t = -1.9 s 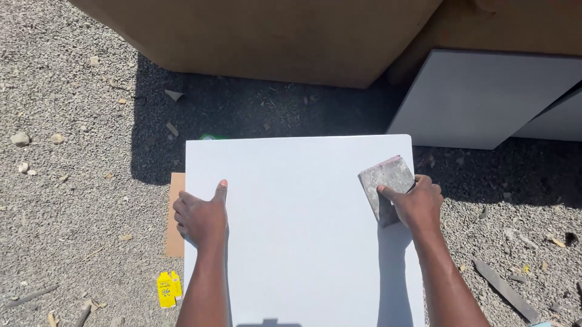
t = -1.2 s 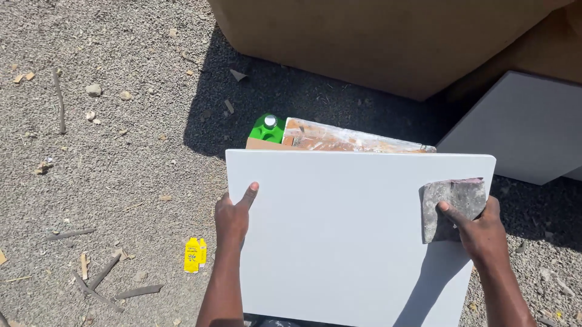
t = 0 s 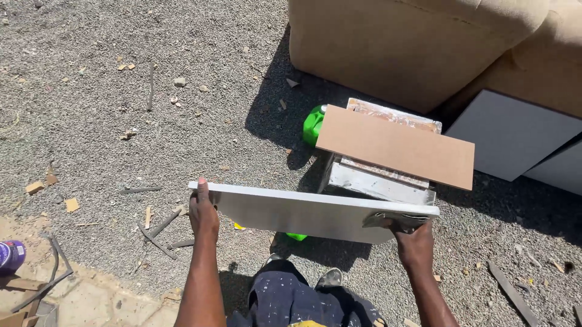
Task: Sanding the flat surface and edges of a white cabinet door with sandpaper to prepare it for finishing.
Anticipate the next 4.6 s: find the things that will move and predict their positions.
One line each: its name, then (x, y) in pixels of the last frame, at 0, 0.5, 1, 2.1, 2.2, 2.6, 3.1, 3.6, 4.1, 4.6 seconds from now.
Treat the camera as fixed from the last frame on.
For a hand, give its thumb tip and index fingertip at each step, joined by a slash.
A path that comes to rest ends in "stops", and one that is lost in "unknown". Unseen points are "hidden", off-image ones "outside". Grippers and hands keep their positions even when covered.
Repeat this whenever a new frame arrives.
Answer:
white cabinet door: (307, 214) (225, 187) (206, 124) (305, 88) (303, 85) (308, 71) stops
gray sandpaper sheet: (393, 222) (281, 177) (259, 104) (354, 77) (354, 72) (311, 69) (238, 97) (145, 225) outside outside
left hand: (197, 180)/(202, 196) (67, 141)/(88, 162) (63, 38)/(81, 67) (266, 17)/(253, 29) (264, 18)/(255, 27) (277, 53)/(278, 58) (243, 87)/(247, 95) (159, 220)/(162, 213) outside outside
right hand: (389, 224)/(412, 217) (272, 173)/(297, 175) (254, 103)/(265, 107) (347, 72)/(354, 79) (352, 69)/(356, 74) (310, 63)/(313, 69) (238, 92)/(247, 100) (127, 247)/(130, 246) outside outside

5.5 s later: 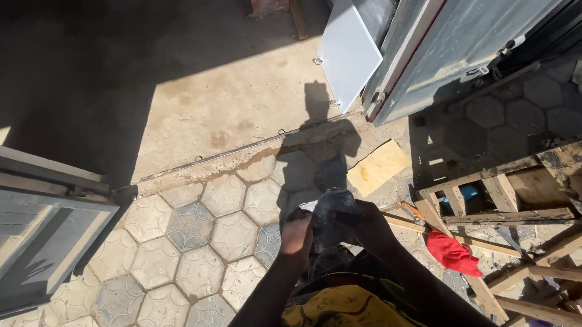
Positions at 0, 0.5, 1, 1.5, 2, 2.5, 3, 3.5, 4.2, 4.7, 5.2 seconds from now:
white cabinet door: (348, 55) (348, 55) (347, 74) (340, 90) (310, 88) (310, 181) (288, 240) (316, 290) outside outside outside
gray sandpaper sheet: (332, 213) (345, 100) (357, 42) (353, 49) (331, 54) (303, 156) (264, 222) (247, 274) outside outside outside
left hand: (320, 230)/(322, 223) (334, 98)/(335, 97) (340, 57)/(338, 64) (321, 53)/(324, 62) (324, 15)/(317, 46) (320, 122)/(310, 132) (296, 187)/(299, 190) (298, 255)/(314, 257) outside outside outside
right hand: (323, 218)/(326, 216) (344, 102)/(341, 97) (358, 42)/(363, 44) (353, 47)/(353, 55) (333, 55)/(332, 61) (292, 160)/(305, 162) (262, 234)/(255, 229) (236, 286)/(235, 278) outside outside unknown

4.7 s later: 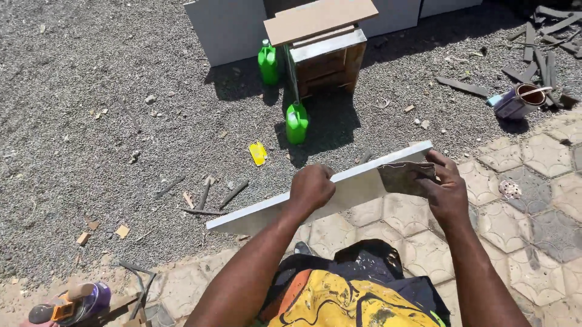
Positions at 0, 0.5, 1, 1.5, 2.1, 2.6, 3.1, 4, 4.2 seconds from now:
white cabinet door: (323, 189) (331, 32) outside outside outside outside outside outside outside
gray sandpaper sheet: (405, 178) (402, 17) outside outside outside outside outside outside outside
left hand: (324, 185)/(327, 193) (333, 23)/(339, 30) outside outside outside outside outside outside outside
right hand: (416, 179)/(419, 166) (402, 14)/(408, 8) outside outside outside outside outside outside outside

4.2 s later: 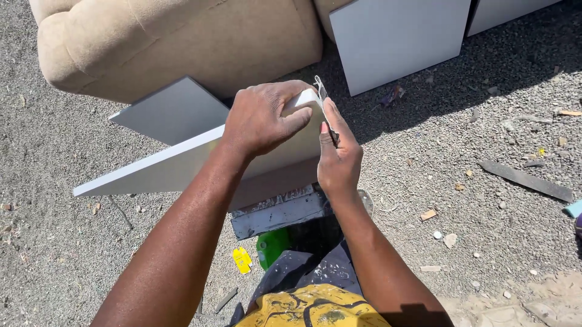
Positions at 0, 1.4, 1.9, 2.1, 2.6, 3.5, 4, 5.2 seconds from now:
white cabinet door: (223, 159) (273, 141) (263, 138) (269, 131) (274, 136) (267, 130) (266, 127) (219, 138)
gray sandpaper sheet: (325, 107) (349, 135) (345, 137) (351, 136) (350, 141) (350, 137) (346, 137) (321, 94)
left hand: (312, 105)/(312, 100) (315, 116)/(298, 101) (317, 115)/(297, 105) (316, 118)/(299, 108) (316, 113)/(297, 96) (312, 100)/(296, 78) (313, 102)/(293, 83) (305, 104)/(295, 84)
right hand: (323, 125)/(325, 101) (350, 146)/(344, 135) (347, 147)/(347, 141) (352, 144)/(352, 139) (352, 151)/(351, 147) (355, 150)/(353, 144) (351, 154)/(348, 146) (326, 116)/(320, 93)

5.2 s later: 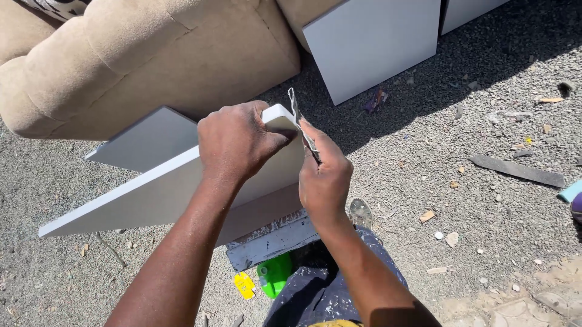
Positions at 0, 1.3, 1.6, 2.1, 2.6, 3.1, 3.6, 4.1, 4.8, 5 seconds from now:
white cabinet door: (195, 186) (188, 218) (185, 227) (186, 222) (177, 231) (168, 234) (173, 235) (178, 230) (176, 235) (177, 237)
gray sandpaper sheet: (301, 123) (281, 152) (264, 141) (266, 150) (197, 200) (288, 143) (286, 140) (191, 208) (322, 147) (262, 198)
left hand: (285, 136)/(272, 116) (218, 185)/(211, 174) (210, 201)/(199, 198) (227, 192)/(196, 191) (164, 214)/(172, 209) (161, 216)/(170, 213) (163, 220)/(172, 217) (166, 214)/(175, 213) (168, 219)/(176, 216) (167, 221)/(174, 216)
right hand: (310, 145)/(301, 122) (318, 163)/(279, 146) (305, 157)/(262, 132) (304, 192)/(272, 142) (221, 226)/(181, 206) (309, 173)/(270, 142) (273, 171)/(286, 134) (192, 236)/(173, 212) (316, 161)/(329, 137) (252, 221)/(272, 191)

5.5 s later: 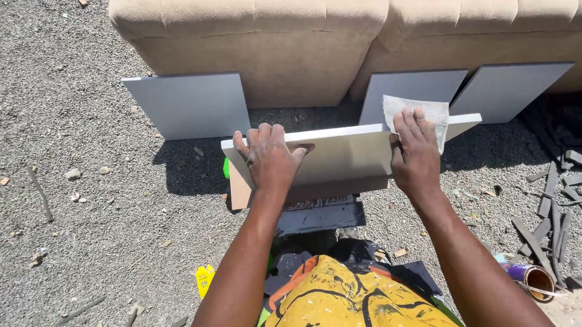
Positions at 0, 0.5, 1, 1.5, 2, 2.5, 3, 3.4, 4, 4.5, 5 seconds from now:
white cabinet door: (336, 154) (335, 152) (338, 154) (341, 152) (338, 152) (317, 157) (314, 158) (323, 159) (322, 155) stops
gray sandpaper sheet: (416, 118) (391, 113) (294, 121) (306, 123) (222, 133) (250, 174) (195, 130) (226, 127) (219, 127) (229, 124) (243, 121)
left hand: (301, 153)/(284, 142) (288, 141)/(284, 125) (273, 140)/(277, 120) (283, 143)/(294, 117) (238, 146)/(235, 148) (254, 172)/(259, 177) (190, 149)/(182, 153) (235, 123)/(229, 130) (226, 127)/(233, 143) (232, 125)/(235, 135) (248, 141)/(230, 123)
right hand: (393, 137)/(395, 116) (369, 132)/(371, 111) (342, 106)/(351, 87) (353, 102)/(344, 105) (336, 115)/(347, 122) (264, 143)/(268, 133) (258, 144)/(264, 134) (258, 151)/(267, 142) (256, 149)/(263, 142) (259, 150)/(271, 143) (264, 142)/(277, 137)

